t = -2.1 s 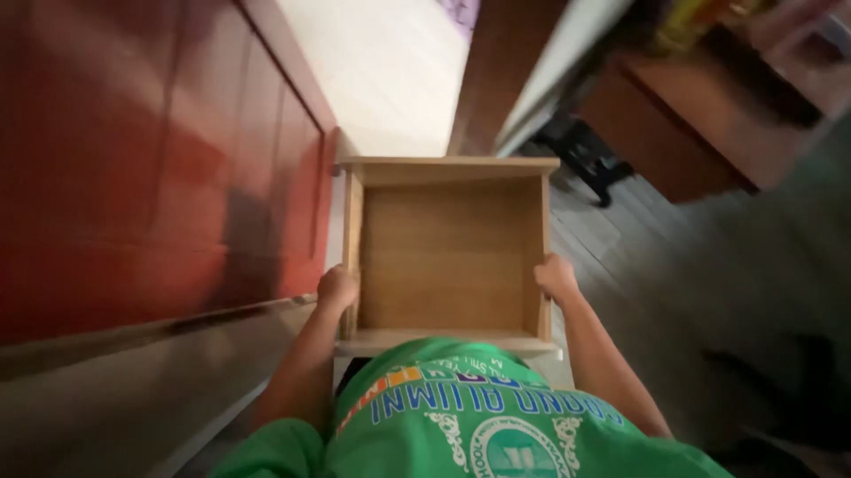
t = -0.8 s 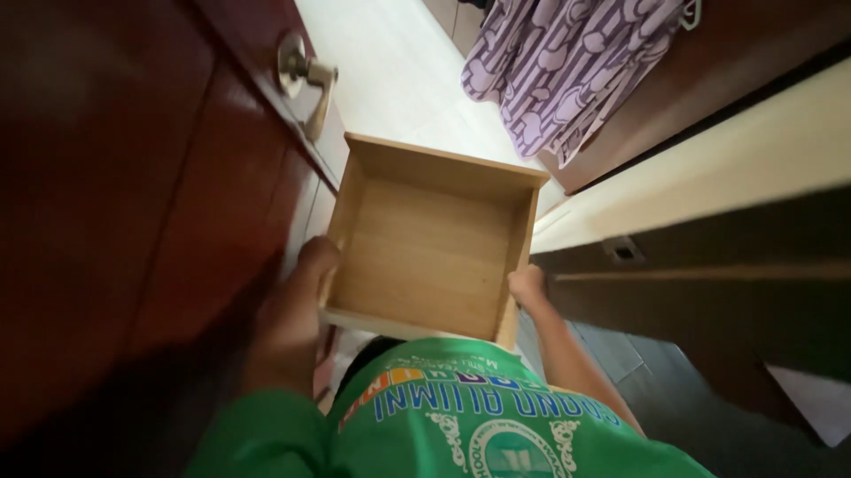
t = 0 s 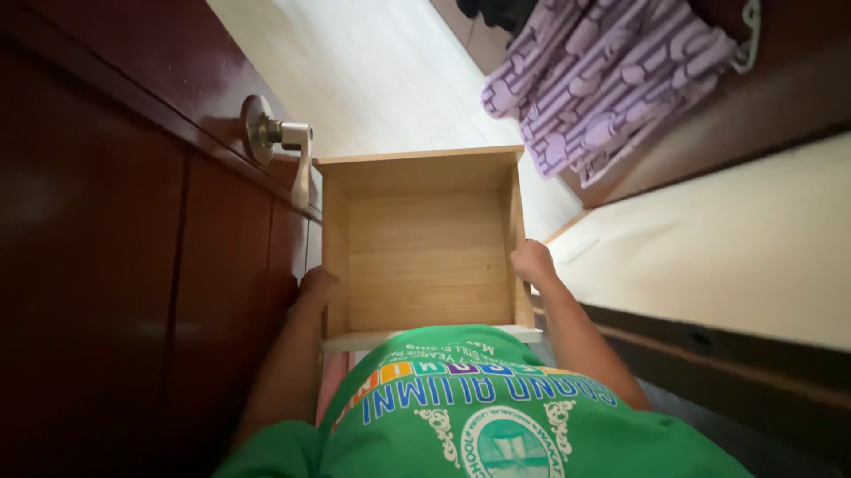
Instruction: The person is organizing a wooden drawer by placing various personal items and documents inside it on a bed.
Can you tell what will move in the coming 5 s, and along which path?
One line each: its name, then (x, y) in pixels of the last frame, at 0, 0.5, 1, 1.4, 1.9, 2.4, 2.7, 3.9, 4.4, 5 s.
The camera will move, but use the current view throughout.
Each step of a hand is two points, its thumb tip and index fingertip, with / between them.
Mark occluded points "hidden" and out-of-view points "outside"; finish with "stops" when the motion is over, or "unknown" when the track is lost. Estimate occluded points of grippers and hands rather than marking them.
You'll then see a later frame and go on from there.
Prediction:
wooden drawer: (423, 250) (432, 172) (403, 106) (395, 113) (381, 97) (342, 54) (323, 47) outside outside outside
left hand: (337, 274)/(333, 276) (350, 224)/(343, 226) (338, 183)/(333, 185) (334, 193)/(331, 200) (311, 172)/(308, 176) (294, 147)/(293, 153) (283, 138)/(284, 147) (53, 75)/(60, 89) outside outside
right hand: (517, 252)/(521, 255) (513, 161)/(519, 163) (483, 79)/(488, 78) (469, 76)/(473, 77) (452, 69)/(460, 70) (397, 1)/(401, 1) outside outside outside outside

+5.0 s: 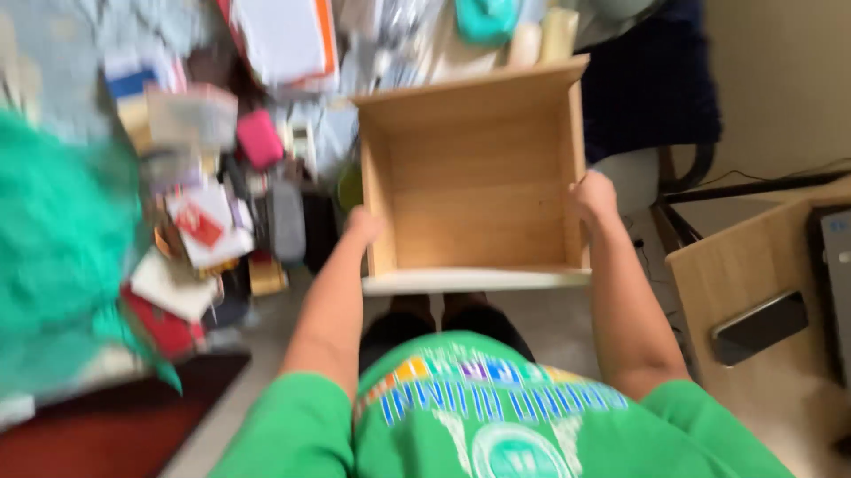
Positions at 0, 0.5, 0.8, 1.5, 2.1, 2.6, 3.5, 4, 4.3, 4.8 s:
wooden drawer: (475, 183) (447, 177) (428, 160) (444, 153) (430, 140) stops
gray glasses case: (287, 220) (287, 220) (287, 220) (287, 220) (287, 220) (278, 200) (292, 204) (307, 200) (284, 243) (331, 229)
black zippered glasses case: (319, 231) (319, 231) (319, 231) (319, 231) (319, 231) (319, 231) (321, 205) (281, 229) (232, 255) (308, 233)
left hand: (379, 230)/(372, 231) (359, 222)/(348, 225) (347, 217)/(338, 216) (347, 193)/(352, 201) (285, 220)/(249, 228) (300, 230)/(272, 222) (347, 228)/(308, 223) (286, 239)/(286, 233) (251, 263)/(230, 267) (325, 255)/(290, 236)
right hand: (566, 189)/(575, 187) (544, 171)/(545, 166) (518, 144)/(520, 139) (526, 131)/(554, 92) (420, 176)/(422, 148) (332, 186)/(332, 168) (321, 206)/(319, 205) (331, 201)/(334, 190) (302, 252)/(320, 232) (349, 247)/(355, 250)

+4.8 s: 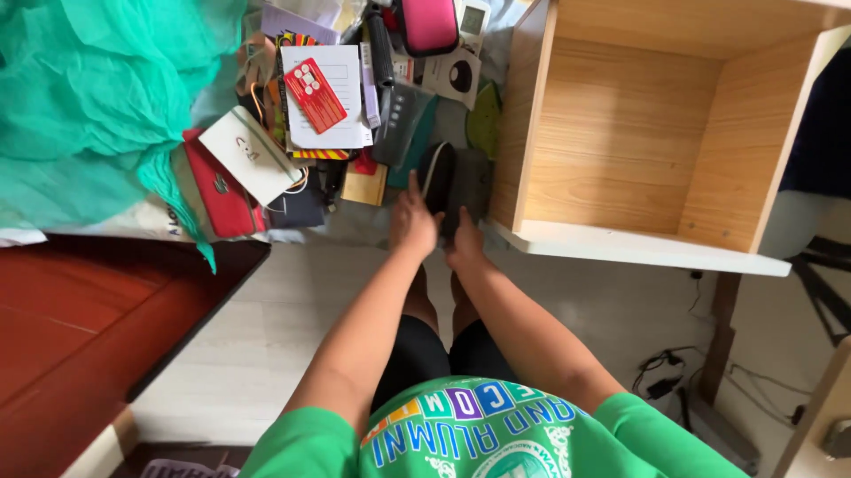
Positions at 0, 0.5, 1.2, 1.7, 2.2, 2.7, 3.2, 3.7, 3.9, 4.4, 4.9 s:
gray glasses case: (471, 189) (434, 184) stops
red card keychain: (315, 96) (315, 96) (283, 79) (276, 62) (364, 133) (383, 130) (341, 59) (683, 86) outside (754, 177) (754, 177)
left hand: (444, 213)/(410, 176) (397, 157)/(367, 124) (291, 97)/(262, 88) (291, 85)/(252, 73) (328, 124)/(325, 120) (376, 138)/(377, 132) (323, 58)/(326, 31) (525, 84)/(523, 73) (667, 169)/(659, 153) (695, 222)/(681, 201) (584, 135)/(585, 134)
right hand: (460, 207)/(458, 210) (427, 208)/(409, 230) (405, 183)/(386, 195) (384, 151)/(366, 158) (384, 124)/(375, 120) (406, 143)/(399, 141) (412, 136)/(411, 127) (709, 120)/(716, 118) outside (740, 215)/(761, 218) (697, 131)/(709, 104)

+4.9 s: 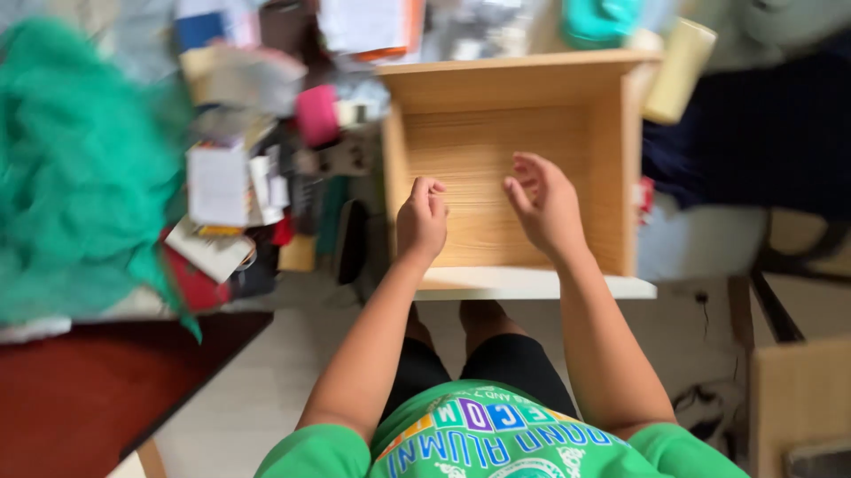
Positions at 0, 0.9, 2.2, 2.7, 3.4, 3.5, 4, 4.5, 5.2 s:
white vaccination certificate: (218, 185) (240, 185) (315, 191) (343, 207) (337, 198) (337, 197) (363, 197) (355, 186) (340, 173)
red-yellow sunburst hairpin card: (220, 227) (220, 227) (220, 227) (223, 188) (289, 201) (292, 202) (328, 213) (316, 204) (304, 196)
orange battery pack: hidden hidden hidden hidden (203, 193) (203, 193) (213, 188) (165, 173) (185, 92)
left hand: (434, 193)/(438, 191) (236, 208)/(209, 204) (297, 225)/(295, 221) (249, 220)/(200, 212) (283, 224)/(276, 219) (289, 230)/(277, 221) (228, 208)/(186, 177) (189, 184)/(168, 179) (178, 91)/(173, 94)
right hand: (505, 179)/(516, 155) (252, 219)/(262, 202) (343, 188)/(325, 189) (357, 211)/(356, 203) (336, 202)/(331, 199) (331, 206)/(331, 201) (353, 210)/(358, 206) (344, 201)/(346, 198) (331, 189)/(332, 185)

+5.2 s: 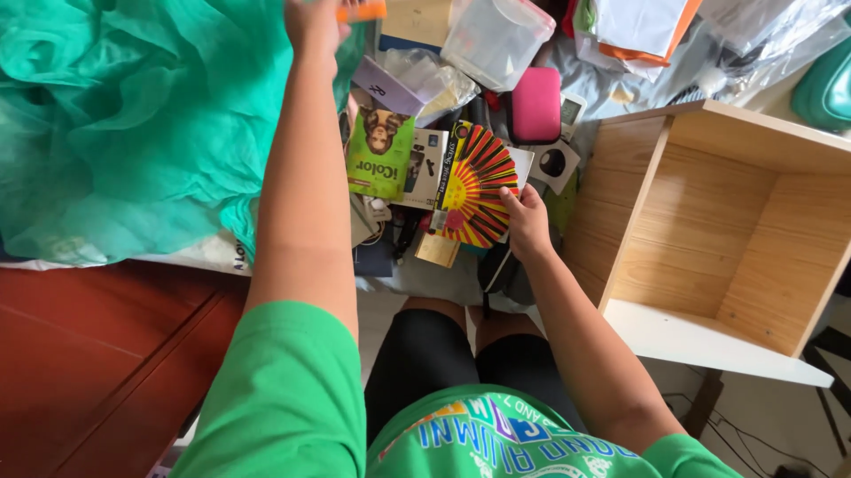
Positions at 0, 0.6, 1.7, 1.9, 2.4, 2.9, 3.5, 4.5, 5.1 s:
red-yellow sunburst hairpin card: (473, 186) (479, 173) (470, 212) (470, 212) (470, 212) (470, 212) (477, 167) (473, 173) (496, 175)
green iColor sachet: (380, 151) (376, 143) (517, 166) (522, 164) (535, 152) (515, 149) hidden hidden hidden
lavender Rx box: (387, 88) (387, 88) (387, 88) (387, 88) (387, 88) (387, 88) (387, 88) (306, 122) (397, 155)
clear narrow package with pink strap: hidden hidden (363, 145) (363, 145) (363, 145) (363, 145) (363, 145) (363, 145) (385, 129)
left hand: (349, 4)/(333, 4) (395, 169)/(336, 125) (483, 162)/(486, 152) (486, 165)/(491, 154) (511, 169)/(508, 156) (452, 145)/(481, 147) unknown
right hand: (504, 185)/(500, 179) (504, 182)/(506, 181) (530, 196)/(530, 195) (536, 194)/(538, 198) (534, 193)/(505, 191) (516, 182)/(492, 176) (500, 174)/(489, 174) (479, 180)/(473, 177) (443, 199)/(444, 189)

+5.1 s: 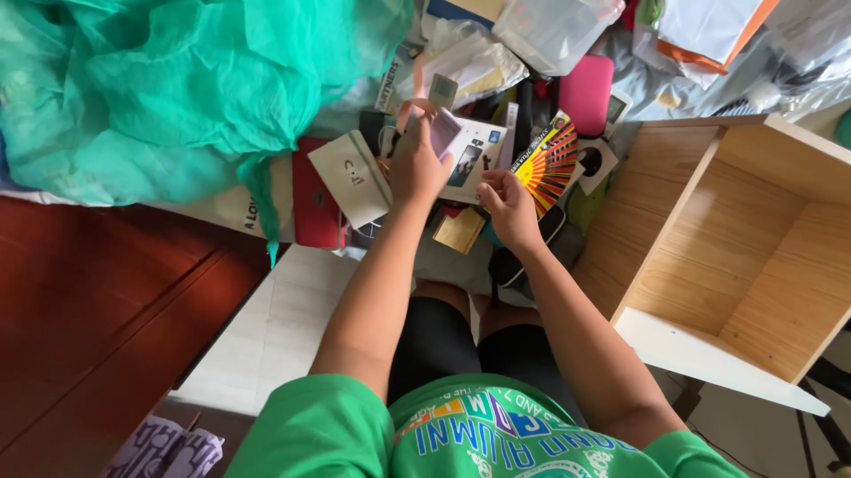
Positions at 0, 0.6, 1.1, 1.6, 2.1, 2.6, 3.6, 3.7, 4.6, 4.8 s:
red-yellow sunburst hairpin card: (545, 163) (545, 163) (545, 163) (545, 163) (545, 163) (545, 163) (545, 163) (545, 163) (574, 187) (585, 200)
lavender Rx box: (440, 133) (374, 109) (531, 198) (570, 235) (641, 300) (834, 403) (773, 298) (813, 312) hidden hidden
slim white and lavender box with a face picture: (508, 135) (508, 135) (508, 135) (498, 114) (596, 265) (770, 338) (747, 284) (783, 296) hidden hidden
clear narrow package with pink strap: (432, 104) (369, 117) (379, 137) stops
left hand: (449, 150)/(423, 110) (377, 125)/(355, 90) (514, 184)/(512, 164) (491, 136)/(480, 141) (570, 283)/(559, 268) (729, 377)/(726, 328) (796, 351)/(779, 318) (795, 349)/(778, 317) (554, 185)/(534, 161) (609, 116)/(582, 72)
right hand: (481, 186)/(482, 175) (477, 187)/(481, 174) (529, 187)/(519, 172) (586, 215)/(557, 200) (634, 264)/(605, 239) (798, 352)/(777, 322) (758, 282)/(775, 284) (798, 289)/(813, 291) (657, 240)/(666, 222) (642, 243)/(651, 224)

